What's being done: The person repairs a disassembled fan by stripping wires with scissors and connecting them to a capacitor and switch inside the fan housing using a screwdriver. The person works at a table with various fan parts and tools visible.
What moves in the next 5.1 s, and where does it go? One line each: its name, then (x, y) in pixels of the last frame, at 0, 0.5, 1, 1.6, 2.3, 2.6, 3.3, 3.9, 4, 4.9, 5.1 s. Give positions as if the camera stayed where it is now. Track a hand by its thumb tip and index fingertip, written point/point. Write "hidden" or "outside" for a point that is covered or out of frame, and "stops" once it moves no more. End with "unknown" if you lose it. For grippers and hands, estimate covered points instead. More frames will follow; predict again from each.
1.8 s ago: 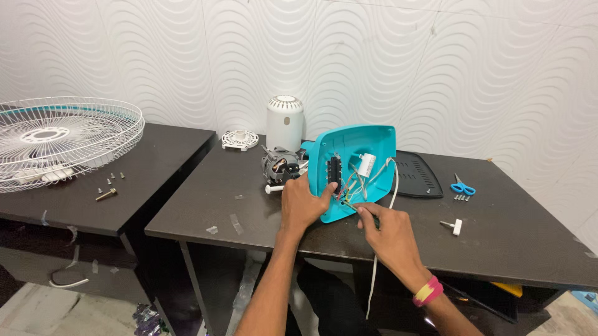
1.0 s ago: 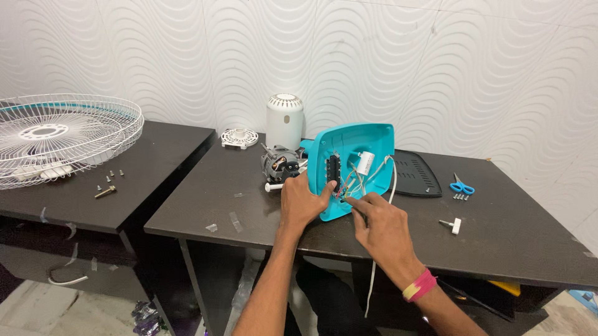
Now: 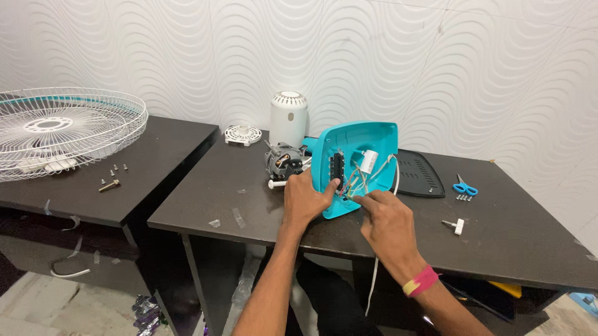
green-handled screwdriver: (362, 206) (359, 207) (371, 211) (365, 215) (362, 208) (363, 207) (362, 206) (360, 205) (361, 205) (403, 180) (381, 184)
white power cord: (396, 190) (396, 190) (396, 190) (396, 190) (396, 190) (396, 190) (396, 190) (396, 190) (396, 190) (396, 190) (396, 215)
right hand: (365, 210)/(355, 197) (350, 201)/(353, 203) (368, 210)/(364, 211) (357, 216)/(360, 204) (353, 204)/(360, 206) (358, 205)/(356, 197) (361, 207)/(354, 198) (356, 206)/(358, 200) (358, 206)/(357, 199) (382, 191)/(385, 187) (369, 192)/(371, 187)

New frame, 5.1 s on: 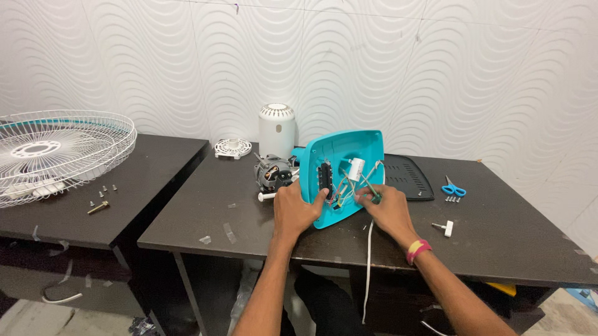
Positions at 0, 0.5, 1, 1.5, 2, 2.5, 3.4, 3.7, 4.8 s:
green-handled screwdriver: (370, 189) (367, 191) (356, 199) (364, 199) (375, 198) (375, 204) (374, 194) (376, 194) (394, 191)
white power cord: (371, 226) (368, 230) (364, 246) (360, 240) (363, 238) (363, 240) (368, 238) (369, 238) (378, 233)
right hand: (359, 198)/(361, 194) (361, 198)/(363, 193) (339, 210)/(333, 193) (355, 192)/(356, 187) (357, 189)/(360, 184) (359, 198)/(356, 192) (358, 191)/(360, 189) (362, 190)/(363, 188) (376, 185)/(371, 181)

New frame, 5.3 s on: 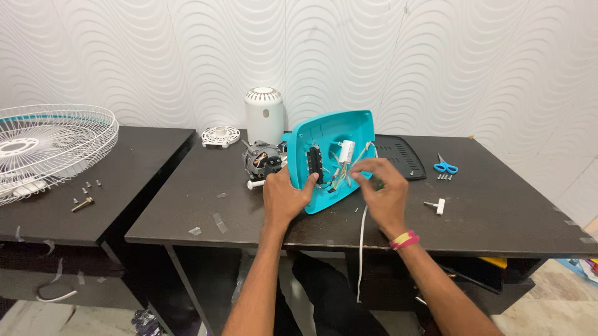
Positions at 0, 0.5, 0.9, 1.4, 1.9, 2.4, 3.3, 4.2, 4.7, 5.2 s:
green-handled screwdriver: (379, 179) (385, 175) (382, 175) (382, 175) (368, 183) (358, 190) (382, 177) (372, 178) (375, 176) (381, 176)
white power cord: (363, 217) (363, 216) (364, 216) (364, 215) (362, 221) (361, 231) (366, 214) (367, 217) stops
left hand: (316, 175)/(305, 168) (316, 175)/(305, 170) (316, 176)/(305, 171) (316, 175)/(305, 170) (316, 175)/(291, 162) (332, 188)/(330, 184) (309, 173)/(307, 176) (335, 184)/(332, 180) (333, 192)/(336, 186) (341, 193)/(339, 181)
right hand: (354, 173)/(353, 168) (366, 166)/(363, 168) (364, 168)/(362, 172) (357, 169)/(360, 170) (351, 175)/(348, 174) (338, 184)/(339, 181) (360, 175)/(357, 182) (345, 183)/(339, 171) (346, 184)/(346, 173) (350, 181)/(353, 173)

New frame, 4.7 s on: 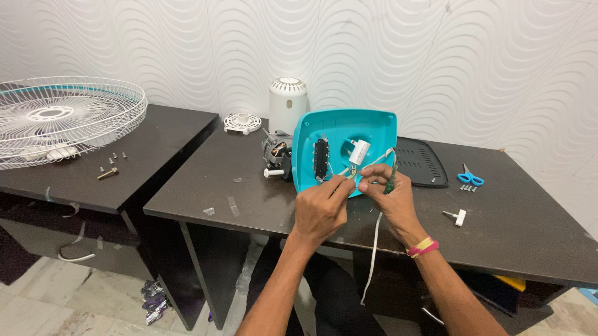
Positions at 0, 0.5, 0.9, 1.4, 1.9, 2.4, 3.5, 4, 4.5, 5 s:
green-handled screwdriver: (392, 178) (397, 179) (402, 169) (417, 217) stops
blue-handled scissors: (469, 175) (469, 175) (469, 175) (469, 175) (468, 175) (468, 158) (393, 206) stops
white power cord: (378, 220) (380, 221) (380, 220) (379, 229) (378, 233) (376, 238) (378, 224) stops
left hand: (347, 190)/(350, 185) (354, 192)/(354, 180) (352, 190)/(352, 184) (401, 193)/(401, 190) (385, 197)/(396, 192) (391, 198)/(396, 192) (370, 182)/(368, 183) (376, 183)/(377, 178) (374, 186)/(371, 156) (375, 187)/(372, 156)
right hand: (360, 184)/(362, 174) (365, 181)/(369, 174) (402, 178)/(399, 172) (431, 195)/(441, 193) (467, 179)/(477, 178) (465, 162)/(465, 164) (388, 220)/(389, 199) (390, 218)/(390, 196) (392, 220)/(390, 199) (390, 214)/(389, 189)

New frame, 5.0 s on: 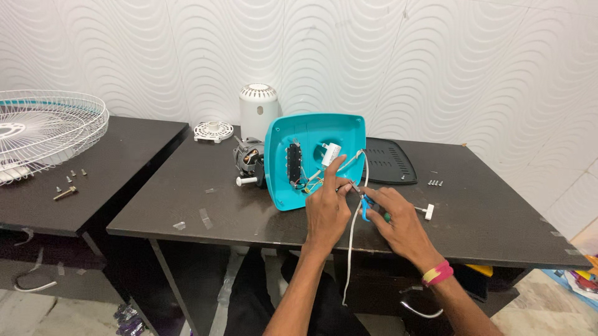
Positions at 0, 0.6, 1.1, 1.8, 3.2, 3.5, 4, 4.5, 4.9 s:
left hand: (347, 186)/(342, 156) (348, 187)/(337, 155) (345, 186)/(341, 154) (350, 188)/(338, 155) (345, 188)/(339, 155) (346, 187)/(341, 153) (346, 187)/(346, 155) (357, 191)/(347, 155) (362, 195)/(350, 155)

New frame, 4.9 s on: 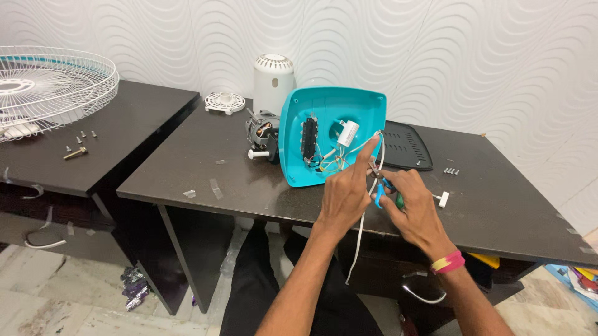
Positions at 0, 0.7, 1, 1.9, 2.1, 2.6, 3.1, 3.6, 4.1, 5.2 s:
left hand: (379, 180)/(371, 137) (378, 181)/(376, 136) (370, 170)/(369, 138) (368, 171)/(365, 141) (370, 171)/(365, 141) (369, 173)/(369, 141) (365, 172)/(370, 141) (367, 171)/(370, 142) (370, 171)/(369, 141) (371, 169)/(365, 142)

